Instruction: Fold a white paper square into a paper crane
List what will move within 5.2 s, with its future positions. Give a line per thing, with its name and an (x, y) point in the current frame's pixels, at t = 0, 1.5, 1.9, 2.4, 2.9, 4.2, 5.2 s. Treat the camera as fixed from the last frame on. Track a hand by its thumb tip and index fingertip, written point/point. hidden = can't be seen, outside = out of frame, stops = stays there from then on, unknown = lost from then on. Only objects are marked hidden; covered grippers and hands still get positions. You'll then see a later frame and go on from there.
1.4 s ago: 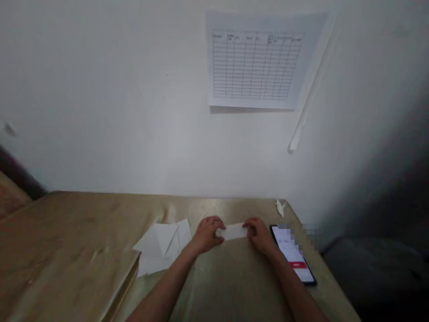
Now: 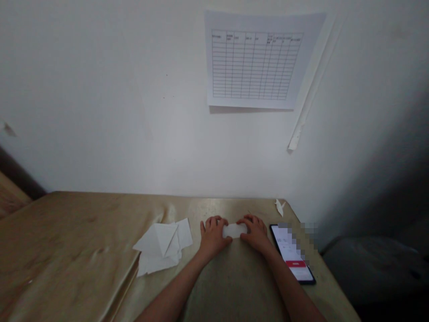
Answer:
left hand: (228, 239)/(227, 226) (233, 238)/(228, 226) (225, 241)/(227, 226) (221, 243)/(226, 227) (234, 238)/(228, 226) (221, 243)/(225, 225) (222, 236)/(225, 225)

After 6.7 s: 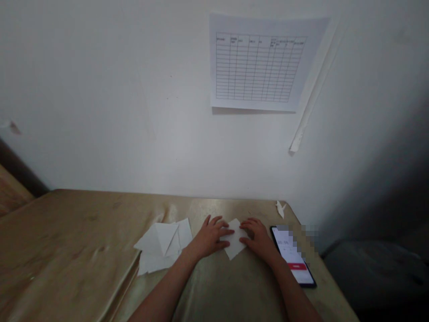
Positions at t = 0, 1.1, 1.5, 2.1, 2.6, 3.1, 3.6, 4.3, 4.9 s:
small white paper square: (234, 238) (231, 229) (231, 226) (232, 232) stops
left hand: (228, 246)/(235, 234) (232, 243)/(229, 230) (231, 237)/(226, 233) (224, 233)/(224, 222) (224, 234)/(226, 225) (225, 233)/(226, 230) (225, 234)/(226, 230) stops
right hand: (243, 240)/(240, 228) (237, 245)/(236, 235) (242, 231)/(239, 231) (243, 231)/(244, 233) (243, 232)/(244, 233) (245, 231)/(245, 233) (245, 231)/(246, 232) (240, 233)/(243, 230) (239, 232)/(241, 230)

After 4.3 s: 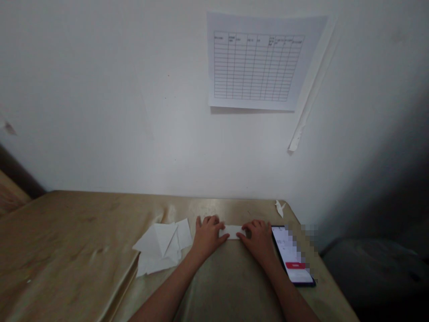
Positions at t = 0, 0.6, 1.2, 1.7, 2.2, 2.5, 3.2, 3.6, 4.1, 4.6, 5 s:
right hand: (240, 232)/(243, 230) (239, 232)/(241, 230) (238, 232)/(239, 227) (237, 233)/(239, 228) (237, 233)/(242, 227) (237, 233)/(241, 228) (236, 235)/(236, 228) (234, 236)/(234, 228) stops

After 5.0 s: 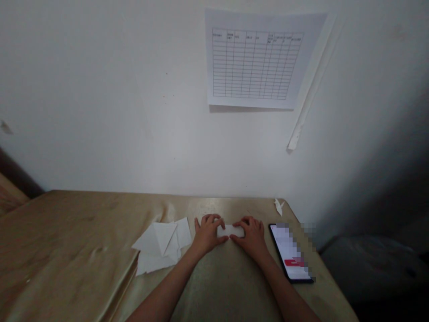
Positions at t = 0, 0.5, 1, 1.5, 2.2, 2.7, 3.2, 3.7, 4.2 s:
left hand: (226, 240)/(224, 229) (219, 242)/(224, 227) (216, 241)/(220, 228) (221, 240)/(217, 225) (229, 238)/(224, 224) (222, 240)/(223, 224) (215, 241)/(222, 227) (223, 240)/(222, 227) (230, 240)/(224, 226)
right hand: (233, 236)/(235, 226) (241, 237)/(238, 226) (248, 238)/(241, 225) (241, 238)/(240, 225) (237, 238)/(240, 225) (243, 238)/(239, 223) (246, 239)/(239, 228) (239, 237)/(239, 228) (234, 237)/(240, 228)

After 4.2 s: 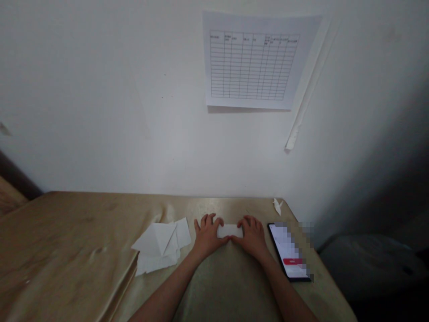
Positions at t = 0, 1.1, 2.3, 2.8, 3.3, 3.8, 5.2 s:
left hand: (228, 240)/(223, 226) (213, 241)/(220, 228) (217, 234)/(221, 227) (222, 236)/(220, 227) (223, 237)/(220, 225) stops
right hand: (232, 237)/(239, 227) (247, 238)/(239, 225) (238, 236)/(233, 231) (235, 235)/(231, 236) (239, 229)/(237, 231) stops

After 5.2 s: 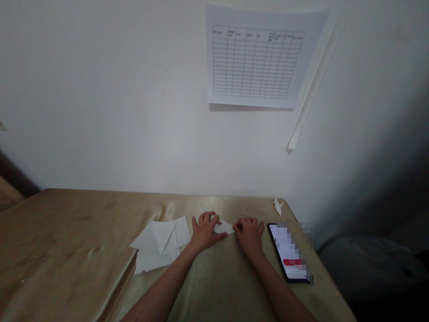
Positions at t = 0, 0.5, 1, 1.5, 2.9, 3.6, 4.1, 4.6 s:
left hand: (225, 235)/(220, 224) (225, 235)/(220, 223) (226, 236)/(229, 227) stops
right hand: (236, 226)/(236, 228) (236, 226)/(236, 228) (235, 227)/(235, 226) (233, 231)/(235, 226) (240, 226)/(239, 225) (236, 234)/(239, 224) (233, 239)/(239, 225) (236, 233)/(239, 225)

